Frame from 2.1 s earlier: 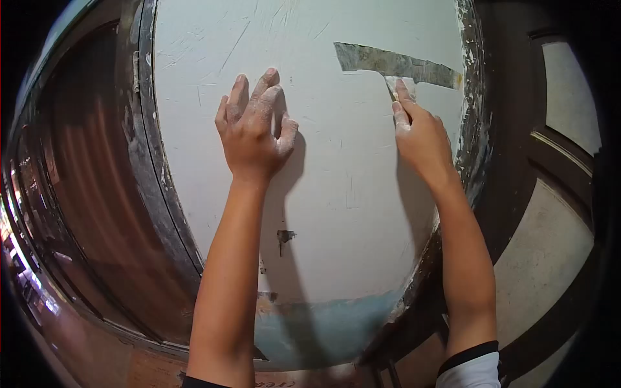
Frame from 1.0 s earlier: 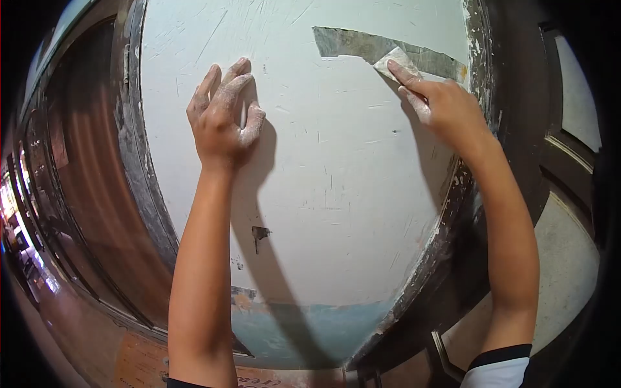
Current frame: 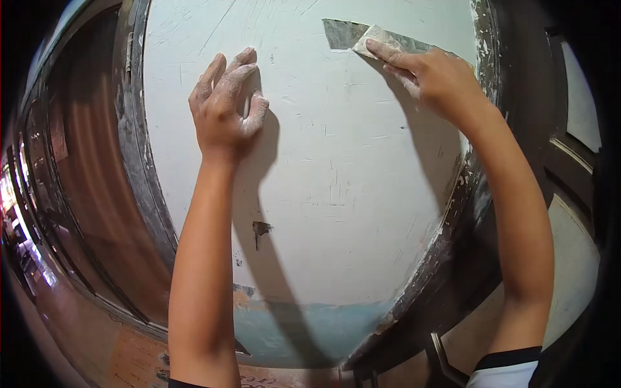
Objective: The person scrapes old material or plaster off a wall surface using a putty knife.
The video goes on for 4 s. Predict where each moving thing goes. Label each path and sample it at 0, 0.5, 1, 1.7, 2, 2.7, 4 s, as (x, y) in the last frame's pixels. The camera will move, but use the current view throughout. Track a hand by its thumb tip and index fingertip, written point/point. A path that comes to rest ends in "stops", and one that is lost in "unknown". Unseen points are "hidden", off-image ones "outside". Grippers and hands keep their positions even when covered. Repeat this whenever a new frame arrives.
putty knife with yellow handle: (380, 48) (389, 50) (380, 48) (372, 47) (367, 46) (413, 69) (403, 72)
right hand: (397, 68)/(372, 49) (415, 72)/(379, 49) (403, 69)/(376, 55) (391, 65)/(361, 50) (386, 67)/(357, 53) (415, 91)/(401, 70) (406, 92)/(394, 67)

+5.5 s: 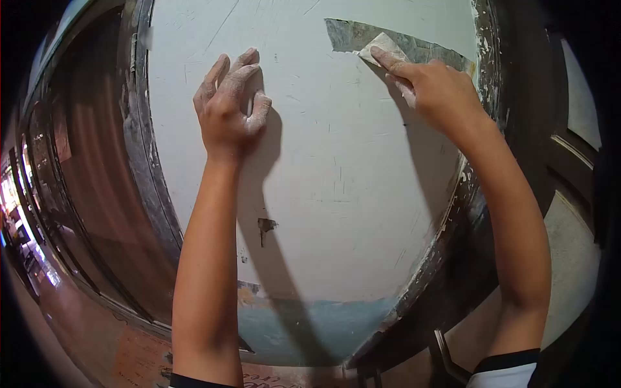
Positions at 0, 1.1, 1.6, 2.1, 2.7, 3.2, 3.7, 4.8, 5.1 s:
putty knife with yellow handle: (386, 56) (374, 57) (363, 58) (359, 64) (357, 66) (355, 58) (350, 47) (353, 53) (364, 73)
left hand: (255, 97)/(256, 71) (251, 98)/(255, 71) (252, 97)/(254, 71) (253, 98)/(253, 73) (248, 107)/(253, 74) (241, 113)/(246, 79) stops
right hand: (401, 78)/(377, 58) (404, 82)/(368, 59) (389, 81)/(355, 56) (370, 97)/(350, 60) (346, 91)/(349, 59) (346, 80)/(349, 51) (341, 65)/(346, 39) (343, 74)/(351, 49) (357, 96)/(357, 69)

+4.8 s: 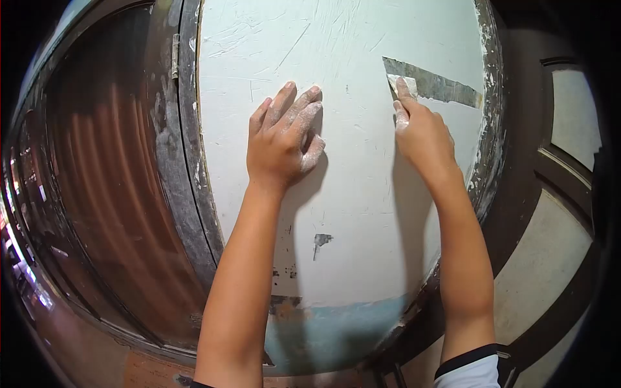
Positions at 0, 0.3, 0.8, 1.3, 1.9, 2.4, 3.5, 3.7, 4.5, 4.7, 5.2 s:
putty knife with yellow handle: (405, 91) (410, 108) (403, 97) (402, 93) (399, 82) (402, 92) (398, 83) (396, 78) (407, 105) (402, 98) (398, 92)
right hand: (399, 109)/(400, 85) (406, 128)/(403, 103) (397, 117)/(396, 90) (396, 111)/(396, 88) (393, 98)/(394, 78) (398, 112)/(398, 86) (392, 101)/(392, 75) (390, 97)/(391, 73) (405, 127)/(401, 99) (400, 119)/(396, 90) (394, 110)/(392, 84)

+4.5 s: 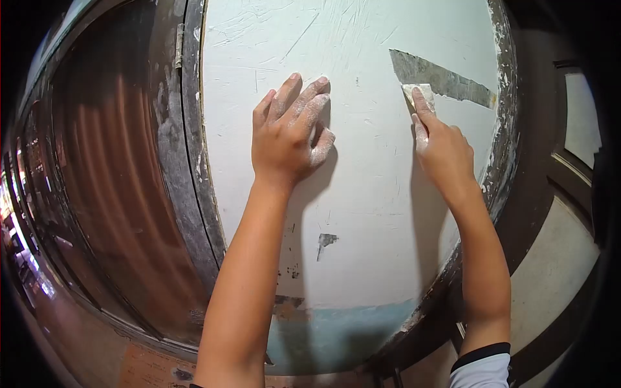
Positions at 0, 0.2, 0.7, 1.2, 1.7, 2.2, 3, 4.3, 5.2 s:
putty knife with yellow handle: (420, 101) (415, 94) (411, 87) (408, 76) (414, 90) (416, 91) (405, 73) (344, 136) (358, 85)
left hand: (318, 130)/(324, 101) (318, 130)/(325, 101) (318, 129)/(324, 101) (318, 130)/(324, 101) (318, 132)/(323, 102) (317, 132)/(324, 102) (320, 132)/(324, 102) (344, 107)/(357, 129) (356, 110)/(362, 85)
right hand: (418, 124)/(414, 95) (412, 116)/(408, 86) (406, 106)/(404, 79) (403, 94)/(403, 70) (409, 112)/(406, 83) (413, 113)/(405, 86) (398, 90)/(397, 65) (343, 139)/(350, 90) (424, 86)/(431, 53)

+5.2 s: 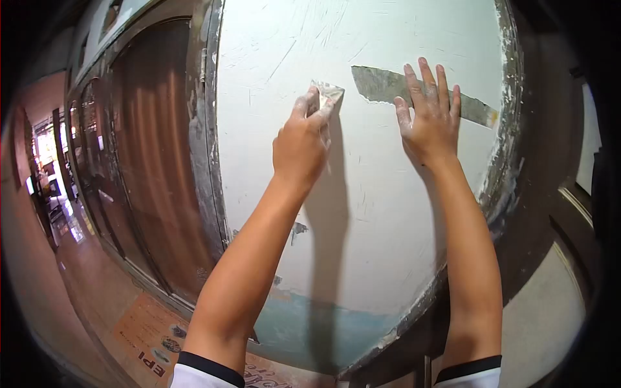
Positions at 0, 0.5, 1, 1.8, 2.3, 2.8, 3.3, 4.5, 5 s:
putty knife with yellow handle: (325, 101) (332, 91) (329, 105) (341, 86) (335, 98) (351, 96) (344, 102) (317, 70) (319, 78)
left hand: (321, 122)/(329, 101) (323, 130)/(337, 90) (325, 141)/(334, 105) (336, 121)/(347, 88) (330, 134)/(344, 97) (347, 134)/(357, 99) (336, 138)/(350, 101) (312, 111)/(321, 72) (314, 107)/(324, 80)
right hand: (399, 100)/(407, 66) (400, 100)/(408, 69) (403, 101)/(409, 72) (406, 101)/(412, 76) (403, 103)/(411, 77) (403, 103)/(413, 79) stops

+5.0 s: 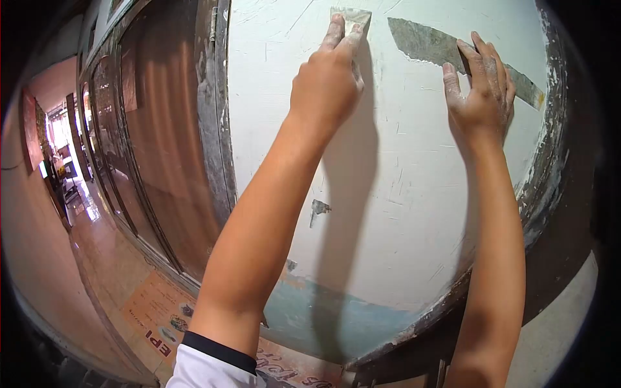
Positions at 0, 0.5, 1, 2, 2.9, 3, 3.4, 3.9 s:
putty knife with yellow handle: (348, 29) (352, 45) (357, 65) (363, 70) (352, 67) (350, 65) (330, 67) (321, 54)
left hand: (343, 62)/(355, 32) (345, 83)/(357, 50) (349, 107)/(364, 68) (358, 116)/(372, 76) (345, 108)/(360, 71) (341, 109)/(355, 74) (320, 112)/(334, 72) (306, 94)/(326, 58)

